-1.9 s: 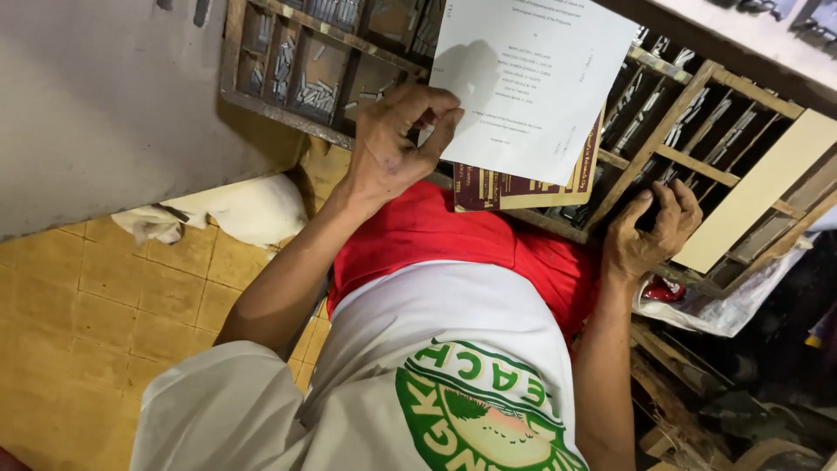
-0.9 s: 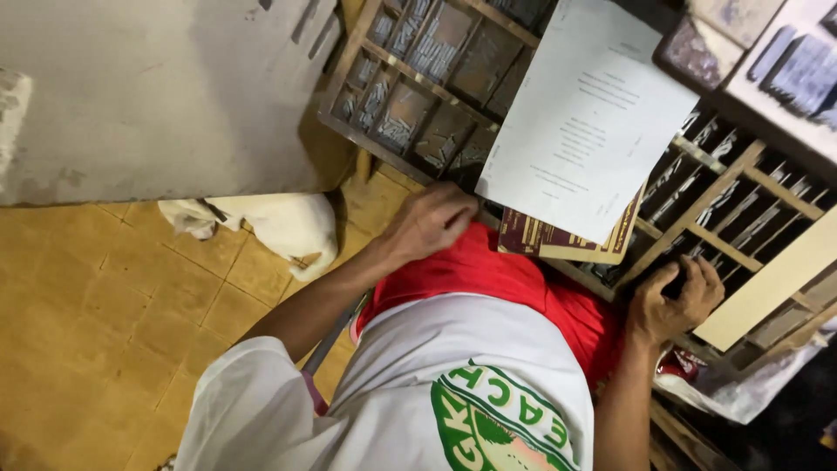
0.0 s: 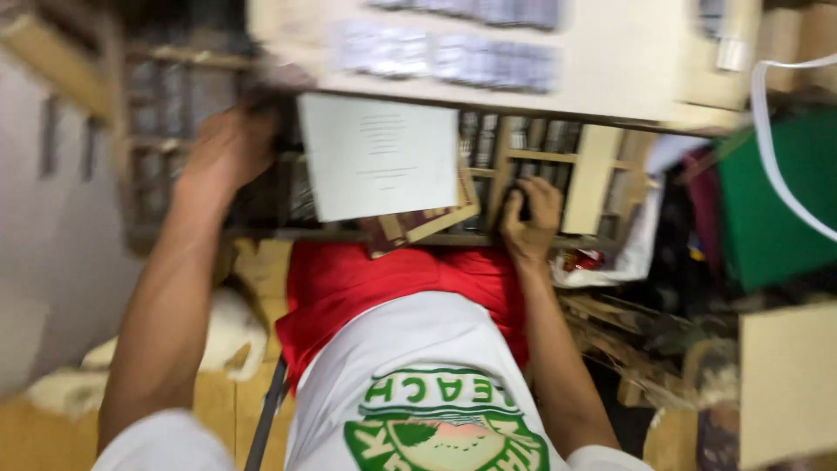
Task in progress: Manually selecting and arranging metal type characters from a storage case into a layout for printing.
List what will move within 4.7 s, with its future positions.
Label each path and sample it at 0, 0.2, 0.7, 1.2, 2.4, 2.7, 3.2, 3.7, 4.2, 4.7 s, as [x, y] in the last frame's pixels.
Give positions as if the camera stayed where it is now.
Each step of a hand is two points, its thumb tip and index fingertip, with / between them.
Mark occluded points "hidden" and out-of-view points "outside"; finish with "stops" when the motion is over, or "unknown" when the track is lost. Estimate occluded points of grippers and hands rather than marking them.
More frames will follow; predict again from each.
long beige cardboard strip: [592, 179] [594, 173] [513, 156] [450, 147] [473, 160] [487, 174] [660, 247] outside [748, 257] [783, 233]
left hand: [263, 142]/[258, 137] [256, 137]/[258, 132] [407, 222]/[408, 202] [421, 236]/[430, 208] [413, 231]/[413, 218] [405, 226]/[404, 217] [409, 223]/[405, 216] [403, 222]/[400, 214] [409, 220]/[403, 212] [445, 240]/[450, 232]
right hand: [517, 194]/[517, 184] [564, 200]/[579, 193] [492, 197]/[525, 178] [443, 237]/[440, 219] [446, 218]/[484, 172] [494, 225]/[491, 220] [562, 332]/[558, 322] [786, 347]/[763, 333] [676, 294]/[658, 288] [716, 262]/[709, 263]

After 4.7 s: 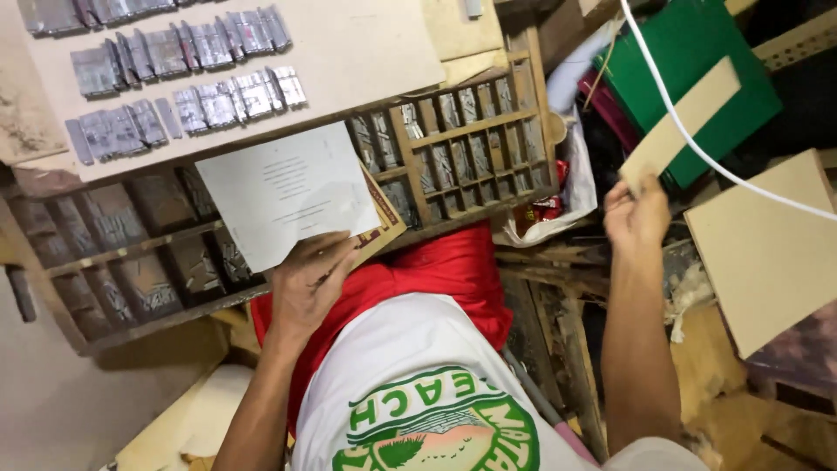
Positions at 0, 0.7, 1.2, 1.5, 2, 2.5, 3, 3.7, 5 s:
long beige cardboard strip: [680, 126] [640, 128] stops
small stack of metal type: hidden hidden [383, 292] [386, 295] [375, 265] [372, 246] [382, 245] [383, 253] [394, 229]
small metal type piece: hidden hidden hidden hidden [435, 197] [409, 235] [390, 243] hidden hidden
left hand: [358, 255]/[358, 246] [362, 277]/[367, 267] [383, 300]/[378, 284] [386, 303]/[381, 288] [372, 271]/[373, 268] [366, 252]/[377, 235] [381, 254]/[390, 239] [374, 266]/[389, 249] [384, 243]/[397, 229]
right hand: [647, 173]/[643, 176] [520, 114]/[523, 119] [504, 96]/[502, 94] [519, 93]/[514, 85] [442, 179]/[448, 184] [420, 233]/[427, 219] [394, 250]/[397, 236] [455, 123]/[444, 135] [412, 232]/[407, 227]

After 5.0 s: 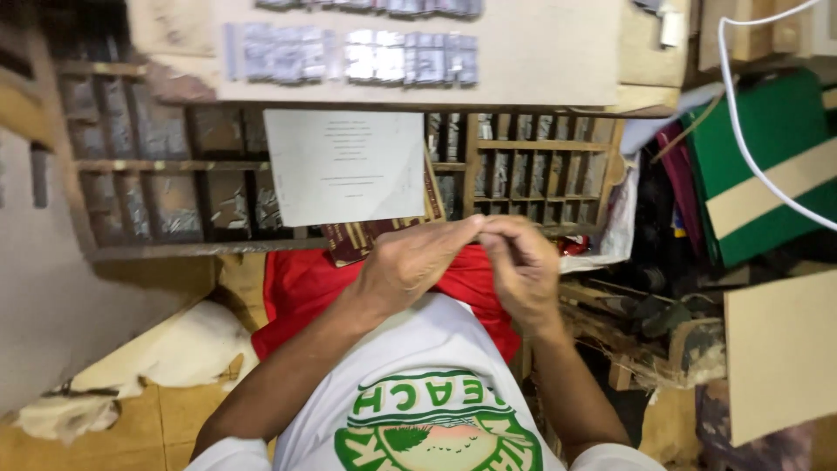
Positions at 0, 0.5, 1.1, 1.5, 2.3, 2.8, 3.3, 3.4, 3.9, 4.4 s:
small stack of metal type: [477, 228] [449, 244] [454, 251] [454, 248] stops
left hand: [461, 238]/[481, 228] [434, 244]/[452, 238] [438, 253]/[454, 245] [445, 254]/[455, 244] [445, 247]/[455, 227] [443, 253]/[460, 237] [439, 254]/[459, 247] [441, 254]/[460, 248] [446, 251]/[451, 238] [454, 256]/[447, 239]
right hand: [481, 233]/[479, 227] [589, 148]/[577, 136] [570, 141]/[579, 119] [588, 113]/[595, 117] [481, 237]/[486, 221] [474, 244]/[467, 224] [565, 188]/[566, 177] [563, 178]/[569, 180] [549, 191]/[566, 178] [560, 175]/[564, 156]

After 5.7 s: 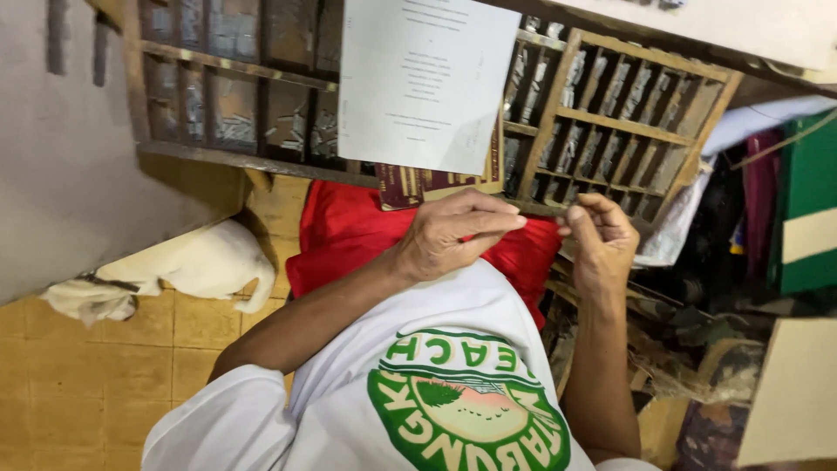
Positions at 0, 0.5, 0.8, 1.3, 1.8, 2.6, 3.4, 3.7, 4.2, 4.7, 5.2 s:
small stack of metal type: [518, 217] [534, 228] [534, 228] [536, 225] [529, 227] [519, 228] [511, 220] [512, 222] [514, 223] [525, 226] [543, 225]
small metal type piece: [561, 220] [550, 227] [544, 231] hidden hidden hidden hidden hidden hidden hidden hidden
left hand: [511, 224]/[522, 221] [530, 232]/[553, 214] [529, 236]/[550, 210] [518, 233]/[548, 225] [505, 235]/[528, 230] [513, 240]/[524, 225] [512, 228]/[525, 196] [513, 233]/[526, 198] [519, 231]/[530, 213] [521, 231]/[537, 224] [526, 233]/[550, 220]
right hand: [574, 210]/[580, 198] [564, 227]/[571, 214] [552, 233]/[553, 225] [558, 214]/[549, 219] [702, 118]/[695, 120] [691, 117]/[689, 115] [552, 225]/[557, 216] [554, 227]/[559, 219] [559, 235]/[563, 229] [557, 235]/[556, 230] [530, 232]/[518, 232]

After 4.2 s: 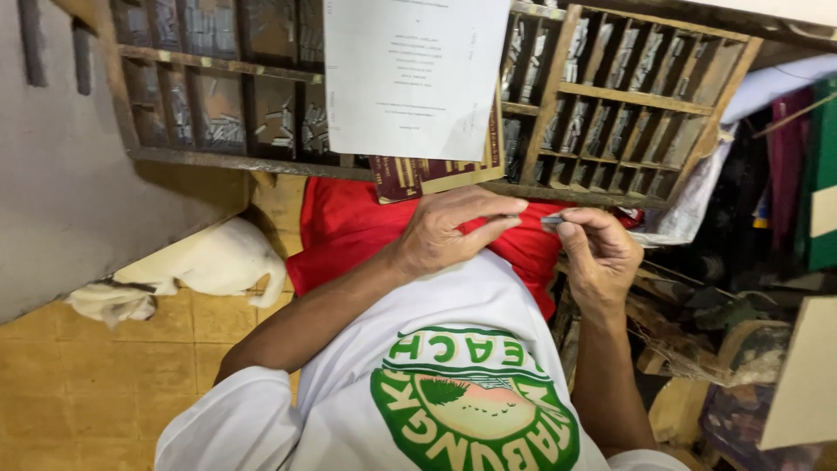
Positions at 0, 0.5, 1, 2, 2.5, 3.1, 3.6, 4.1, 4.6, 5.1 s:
small stack of metal type: [511, 216] [522, 218] [542, 217] [511, 221] [510, 212] [515, 216] [524, 220] [536, 234] stops
small metal type piece: hidden hidden hidden hidden hidden hidden [596, 215] [552, 230] hidden hidden
left hand: [516, 223]/[527, 204] [519, 224]/[534, 216] [523, 226]/[549, 211] [516, 229]/[526, 202] [513, 221]/[526, 201] [518, 225]/[523, 204] [523, 224]/[537, 219] [538, 238]/[554, 221] [541, 246]/[554, 230] [533, 240]/[548, 218]
right hand: [563, 223]/[566, 216] [561, 223]/[560, 217] [532, 221]/[519, 221] [635, 155]/[641, 147] [665, 146]/[657, 136] [654, 155]/[635, 144] [609, 219]/[624, 204] [570, 233]/[588, 214] [555, 229]/[538, 228] [548, 235]/[532, 241]

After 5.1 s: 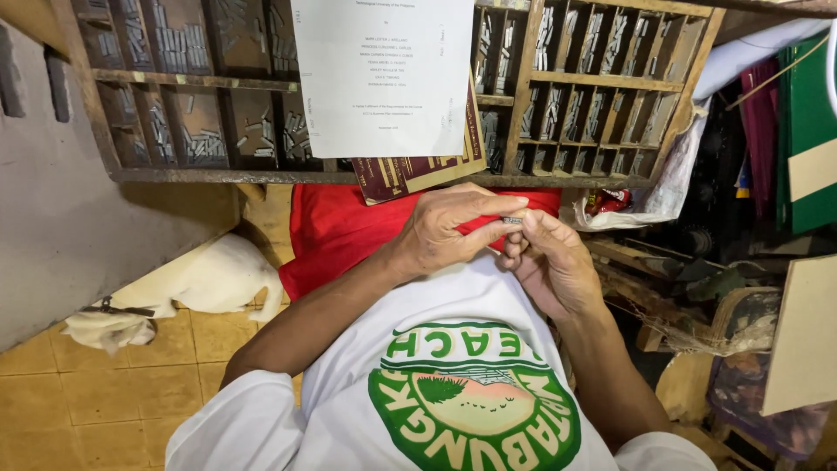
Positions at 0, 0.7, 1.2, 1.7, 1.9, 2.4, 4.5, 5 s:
small stack of metal type: [511, 221] [493, 199] [494, 201] [500, 207] [503, 207] [500, 198] [482, 188] [472, 173]
small metal type piece: hidden hidden hidden [617, 150] [554, 174] [528, 198] hidden hidden
left hand: [512, 225]/[524, 201] [497, 204]/[503, 196] [494, 208]/[502, 192] [496, 213]/[505, 196] [499, 215]/[508, 197] [492, 205]/[505, 194] [481, 194]/[488, 182] [472, 175]/[479, 154]
right hand: [530, 221]/[515, 228] [683, 94]/[673, 78] [674, 78]/[676, 76] [625, 122]/[625, 124] [562, 166]/[561, 157] [540, 202]/[541, 192] unknown

